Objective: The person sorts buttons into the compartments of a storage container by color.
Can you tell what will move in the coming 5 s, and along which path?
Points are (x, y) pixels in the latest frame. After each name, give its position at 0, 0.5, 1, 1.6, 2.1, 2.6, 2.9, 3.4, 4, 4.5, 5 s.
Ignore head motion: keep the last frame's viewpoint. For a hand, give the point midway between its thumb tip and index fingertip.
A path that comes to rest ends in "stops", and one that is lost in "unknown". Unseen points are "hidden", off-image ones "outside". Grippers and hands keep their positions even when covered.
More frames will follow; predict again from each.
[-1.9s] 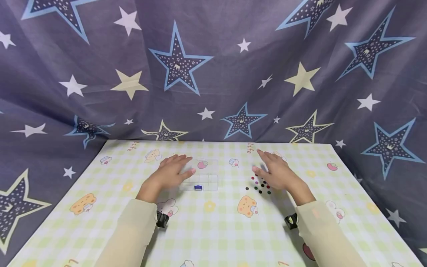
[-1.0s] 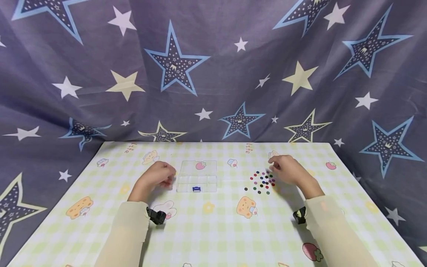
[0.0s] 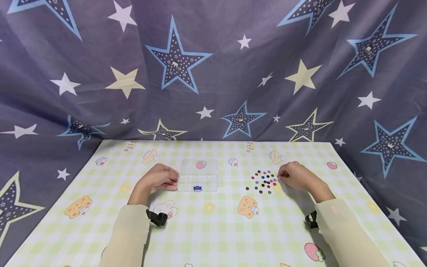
small purple button: (275, 177) (275, 177) (275, 177) (273, 178) (273, 177) (274, 177) (275, 177) (273, 174) (259, 165) (246, 164) (234, 165)
right hand: (272, 178) (272, 179) (268, 179) (268, 179) (269, 179) (269, 179) (270, 179) (269, 174) (255, 166) (242, 164) (230, 166)

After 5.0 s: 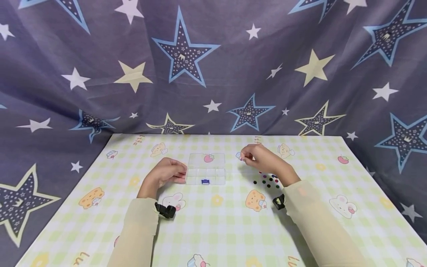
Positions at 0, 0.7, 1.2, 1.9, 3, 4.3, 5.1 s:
small purple button: (242, 159) (230, 165) (224, 168) stops
right hand: (237, 160) (226, 164) (221, 166) (221, 166) (251, 155) (272, 163) (271, 165)

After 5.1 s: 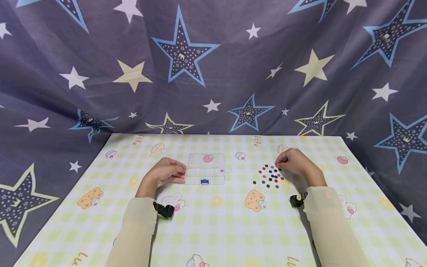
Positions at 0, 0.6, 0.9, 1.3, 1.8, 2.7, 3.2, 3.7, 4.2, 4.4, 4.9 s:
small purple button: (277, 167) (277, 167) (277, 166) (277, 166) (277, 166) (276, 165) (267, 161) (255, 159) (244, 159) (240, 160) (232, 162)
right hand: (270, 165) (271, 166) (272, 165) (271, 165) (271, 165) (272, 164) (264, 161) (251, 159) (240, 158) (236, 159) (228, 161)

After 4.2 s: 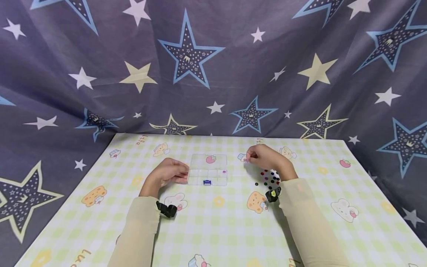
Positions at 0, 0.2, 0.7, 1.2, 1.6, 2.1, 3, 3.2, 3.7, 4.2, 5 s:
small purple button: (246, 160) (243, 161) (234, 163) (228, 167) (224, 170) stops
right hand: (243, 160) (239, 160) (231, 162) (224, 166) (221, 169) (222, 169) (252, 165) (260, 165) (268, 167) stops

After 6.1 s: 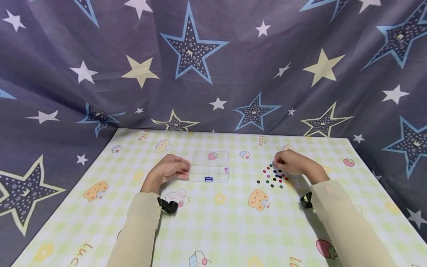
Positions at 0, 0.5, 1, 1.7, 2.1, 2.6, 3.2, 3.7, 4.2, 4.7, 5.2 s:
small purple button: (274, 165) (268, 163) (257, 161) (242, 161) (237, 162) (229, 164) (223, 167) stops
right hand: (270, 165) (265, 163) (253, 161) (239, 160) (233, 161) (226, 163) (219, 166) (219, 167) (219, 167) (225, 165) (236, 164)

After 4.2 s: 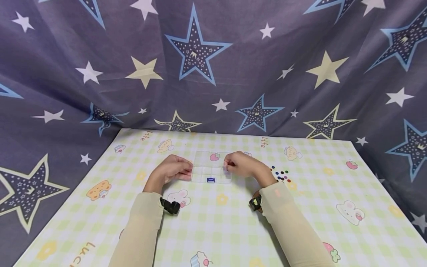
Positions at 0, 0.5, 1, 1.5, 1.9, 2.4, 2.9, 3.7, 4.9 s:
right hand: (221, 167) (227, 166) (239, 165) (254, 166) (264, 167) (276, 169) (281, 171) (280, 177) (280, 177)

